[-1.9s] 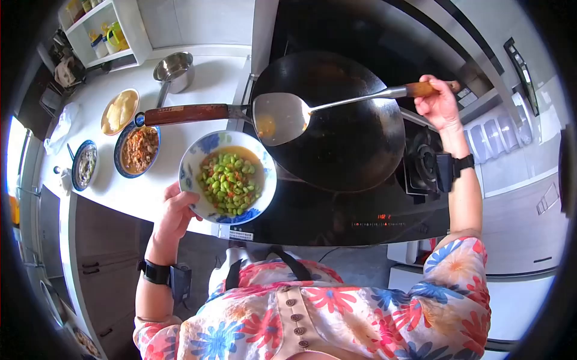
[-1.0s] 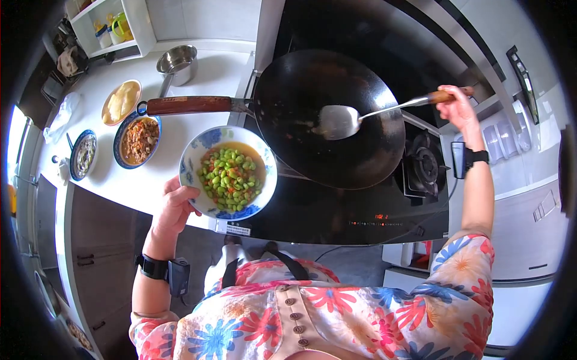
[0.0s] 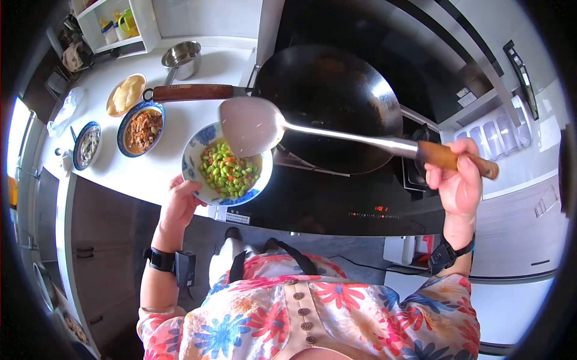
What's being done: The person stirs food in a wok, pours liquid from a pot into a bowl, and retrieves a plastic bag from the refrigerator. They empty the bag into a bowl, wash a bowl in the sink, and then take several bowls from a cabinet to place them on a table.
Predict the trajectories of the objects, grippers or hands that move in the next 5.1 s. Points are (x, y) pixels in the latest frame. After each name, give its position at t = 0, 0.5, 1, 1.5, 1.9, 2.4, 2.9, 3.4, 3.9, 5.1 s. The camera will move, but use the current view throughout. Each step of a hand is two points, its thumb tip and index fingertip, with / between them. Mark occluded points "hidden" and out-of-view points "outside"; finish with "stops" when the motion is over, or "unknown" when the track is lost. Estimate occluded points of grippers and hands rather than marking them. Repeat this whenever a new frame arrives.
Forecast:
floral bowl of green beans: (227, 166) (209, 161) stops
metal spatula with wooden handle: (352, 138) (392, 139) (386, 136) (384, 134) (393, 136) (402, 140) (415, 127) (389, 132) (399, 144) (365, 144)
blue-rimmed bowl with blue center medallion: (87, 146) (87, 146) (87, 146) (87, 146) (78, 152) (140, 79) (325, 85) (330, 82) (328, 65) (110, 67)
left hand: (197, 182)/(204, 174) (184, 177)/(190, 171) (114, 166)/(122, 163) (86, 167)/(91, 162) (75, 179)/(79, 175) (92, 115)/(108, 100) (312, 67)/(307, 69) (338, 65)/(330, 51) (335, 48)/(323, 31) (92, 81)/(99, 81)
right hand: (464, 159)/(454, 146) (456, 170)/(449, 159) (430, 151)/(428, 147) (420, 146)/(422, 143) (431, 148)/(431, 145) (450, 167)/(447, 158) (461, 181)/(465, 170) (430, 184)/(437, 178) (439, 197)/(443, 192) (165, 157)/(165, 157)

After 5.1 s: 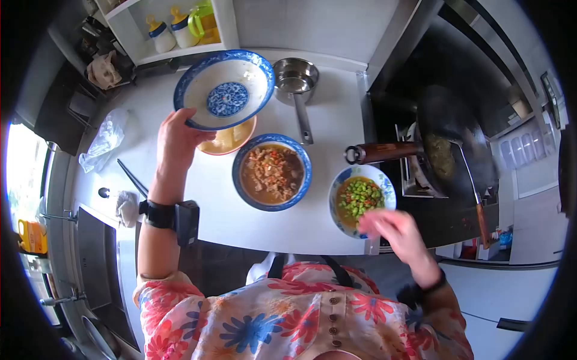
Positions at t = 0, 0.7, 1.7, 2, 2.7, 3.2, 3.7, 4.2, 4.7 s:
metal spatula with wooden handle: (472, 184) (472, 184) (472, 184) (472, 184) (472, 184) (472, 184) (477, 184) (505, 179) (490, 183)
blue-rimmed bowl with blue center medallion: (225, 90) (213, 82) (261, 80) (262, 82) (255, 87) (289, 99) (481, 177) (466, 147) (459, 134)
small steel saucepan: (294, 81) (298, 76) (322, 62) (323, 61) (329, 89) stops
left hand: (189, 110)/(199, 109) (198, 93)/(205, 94) (241, 83)/(242, 86) (240, 84)/(244, 88) (227, 93)/(236, 94) (198, 106)/(215, 104) (394, 148)/(396, 147) (461, 138)/(455, 140) (481, 137)/(464, 108)
right hand: (376, 222)/(366, 218) (304, 105)/(300, 111) (314, 112)/(317, 116) (315, 111)/(318, 115) (317, 119)/(316, 126) (384, 237)/(380, 235) (479, 227)/(491, 208) (530, 200)/(527, 195) (520, 200)/(514, 196)

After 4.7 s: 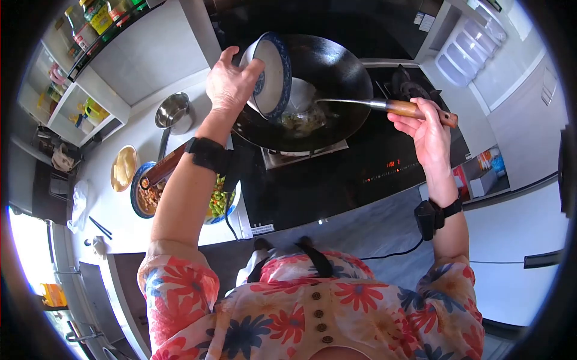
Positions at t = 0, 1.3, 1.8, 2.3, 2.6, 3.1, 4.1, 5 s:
metal spatula with wooden handle: (365, 103) (383, 86) (352, 67) (331, 78) (355, 72) (331, 68) (316, 98) (343, 71)
blue-rimmed bowl with blue center medallion: (266, 76) (111, 220) (113, 216) stops
left hand: (257, 65)/(234, 53) (115, 238)/(118, 235) (105, 234)/(99, 238) (164, 170)/(157, 149) (159, 147)/(158, 132) (158, 135)/(158, 121) (158, 134)/(157, 119) (161, 192)/(157, 180)
right hand: (423, 98)/(413, 99) (429, 45)/(428, 54) (382, 54)/(381, 56) (373, 66)/(367, 66) (390, 66)/(385, 66) (356, 71)/(353, 66) (337, 83)/(330, 78) (378, 67)/(373, 61)

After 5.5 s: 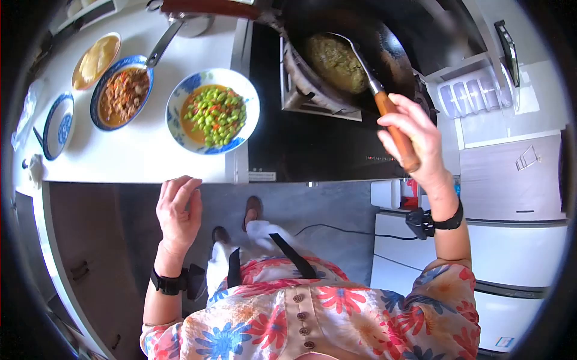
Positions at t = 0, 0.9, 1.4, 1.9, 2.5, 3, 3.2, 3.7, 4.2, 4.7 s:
metal spatula with wooden handle: (370, 77) (363, 88) stops
left hand: (193, 193)/(199, 183) (207, 268)/(208, 261) (225, 264)/(225, 257) unknown
right hand: (385, 135)/(388, 121) (309, 187)/(304, 188) (310, 180)/(304, 185) stops

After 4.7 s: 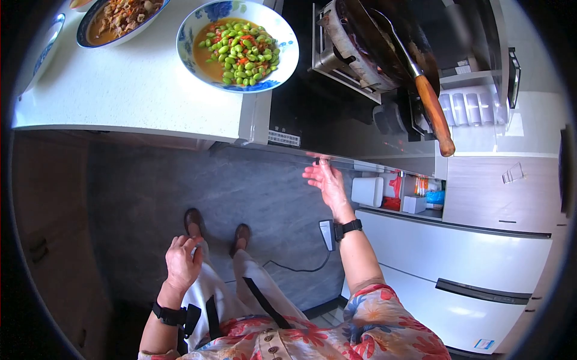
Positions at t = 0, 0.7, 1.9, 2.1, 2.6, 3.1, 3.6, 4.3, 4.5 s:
floral bowl of green beans: (237, 47) (237, 47) (237, 47) (237, 47) (241, 42) (243, 5) (407, 128) hidden hidden
metal spatula with wooden handle: (412, 65) (412, 65) (425, 81) (418, 80) (413, 83) (413, 83) hidden hidden hidden
white refrigerator door with black handle: (462, 318) (462, 318) (462, 318) (462, 318) (462, 318) (462, 318) (462, 318) (478, 293) (478, 290)
left hand: (197, 252)/(200, 241) (194, 249)/(199, 242) (172, 235)/(176, 224) (181, 224)/(186, 210) (209, 61)/(218, 60) (200, 30)/(213, 32) (341, 229)/(337, 222) (407, 228)/(404, 225) (421, 233)/(417, 229)
right hand: (323, 159)/(314, 165) (388, 169)/(363, 177) (477, 170)/(448, 168) (467, 170)/(426, 162) (408, 238)/(386, 232) (400, 265)/(388, 260) (420, 299)/(414, 296) (451, 290)/(451, 289) (449, 290)/(448, 290)

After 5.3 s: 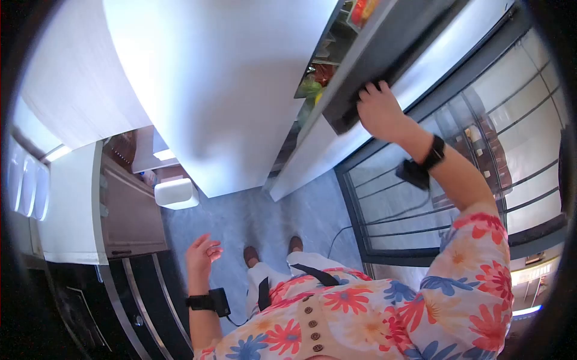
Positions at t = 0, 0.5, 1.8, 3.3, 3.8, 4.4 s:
white refrigerator door with black handle: (397, 94) (444, 162) (430, 179) (420, 194) (410, 292) hidden
clear glass bowl with brown food: hidden hidden (328, 91) (228, 338) (137, 339) (81, 272)
left hand: (209, 240)/(209, 234) (308, 159)/(306, 157) (326, 95)/(326, 96) (238, 354)/(221, 341) (147, 357)/(139, 340) (86, 291)/(87, 284)
right hand: (366, 114)/(368, 111) (434, 200)/(433, 198) (429, 178)/(431, 175) (434, 169)/(432, 175) (164, 282)/(161, 275) (71, 264)/(74, 264)

